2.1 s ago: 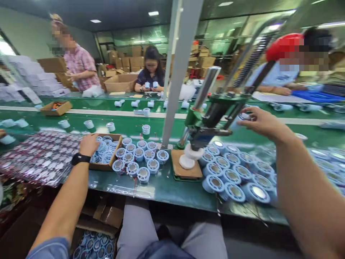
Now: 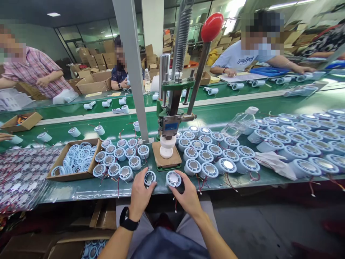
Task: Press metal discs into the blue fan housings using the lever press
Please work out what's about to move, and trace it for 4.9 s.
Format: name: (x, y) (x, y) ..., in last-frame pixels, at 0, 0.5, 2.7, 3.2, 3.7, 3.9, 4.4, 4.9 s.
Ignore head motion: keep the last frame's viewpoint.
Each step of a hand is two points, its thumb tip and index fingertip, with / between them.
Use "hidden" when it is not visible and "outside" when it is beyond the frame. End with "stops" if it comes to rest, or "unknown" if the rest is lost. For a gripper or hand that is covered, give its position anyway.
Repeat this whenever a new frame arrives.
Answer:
blue fan housing: (174, 180) (157, 181) (156, 172) (146, 158) stops
blue plastic ring: (149, 178) (157, 178) hidden hidden hidden hidden hidden hidden
blue fan housing: hidden hidden (149, 125) (175, 118) (204, 111) (202, 165) (173, 180) (164, 180)
blue plastic ring: hidden hidden hidden hidden hidden (140, 171) (153, 180) (163, 177)
left hand: (154, 181)/(149, 168) (158, 184)/(153, 167) (157, 177)/(153, 163) (125, 168)/(131, 155) (80, 149)/(81, 151) (130, 171)/(137, 168) (152, 185)/(153, 170) (163, 185)/(161, 164)
right hand: (172, 185)/(172, 172) (160, 186)/(161, 168) unknown

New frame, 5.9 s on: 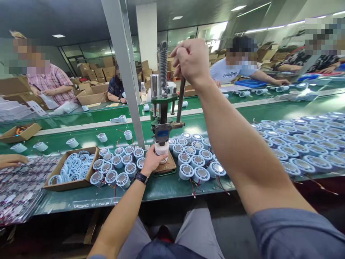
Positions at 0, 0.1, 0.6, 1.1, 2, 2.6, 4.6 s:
press lever with red knob: (185, 56) (186, 56) (225, 169) (184, 64) (188, 58) (188, 58) (184, 42)
blue fan housing: (161, 154) (161, 153) (161, 153) (154, 182) (145, 174) (145, 174) hidden
blue fan housing: hidden hidden hidden (122, 182) (128, 186) (163, 188) (154, 152)
blue plastic ring: hidden hidden hidden hidden (74, 165) (116, 184) hidden
left hand: (166, 154)/(162, 145) (167, 155)/(163, 147) (167, 158)/(155, 143) (157, 185)/(152, 169) (82, 163)/(79, 165) (103, 182)/(106, 177) (160, 155)/(155, 146)
right hand: (181, 42)/(172, 59) (185, 39)/(176, 57) (206, 171)/(197, 170) (176, 74)/(172, 55) (125, 193)/(122, 189) (162, 193)/(161, 186) (182, 37)/(175, 56)

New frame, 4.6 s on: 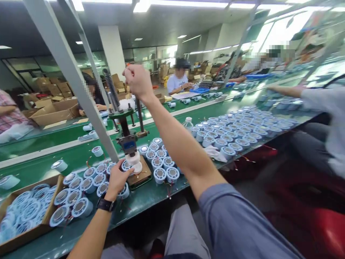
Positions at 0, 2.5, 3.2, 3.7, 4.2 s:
press lever with red knob: (129, 70) (134, 82) stops
blue fan housing: (128, 166) (125, 192) hidden hidden hidden
blue fan housing: hidden (151, 126) (142, 193) (144, 195) (144, 194)
blue plastic ring: hidden (23, 210) (133, 200) (143, 193) (144, 192)
left hand: (132, 167)/(127, 160) (33, 196)/(28, 203) (131, 194)/(139, 190) (142, 190)/(148, 182) (145, 200)/(142, 184)
right hand: (126, 66)/(126, 80) (146, 116)/(147, 120) (143, 195)/(138, 182) (144, 201)/(145, 180) (147, 202)/(145, 179)

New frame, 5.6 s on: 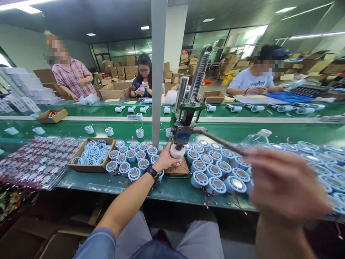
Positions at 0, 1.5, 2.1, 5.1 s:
press lever with red knob: (261, 163) (227, 60) stops
blue fan housing: (176, 155) (153, 179) (158, 174) hidden
left hand: (182, 162)/(177, 144) (150, 200)/(150, 175) (145, 169)/(148, 159) unknown
right hand: (240, 160)/(231, 160) (156, 210)/(146, 180) (155, 204)/(152, 182) unknown

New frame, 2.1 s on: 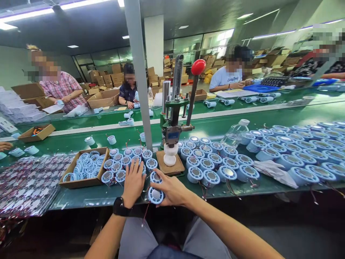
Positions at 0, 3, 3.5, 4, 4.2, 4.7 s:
blue fan housing: (156, 195) hidden hidden (157, 178) (158, 182) (241, 228)

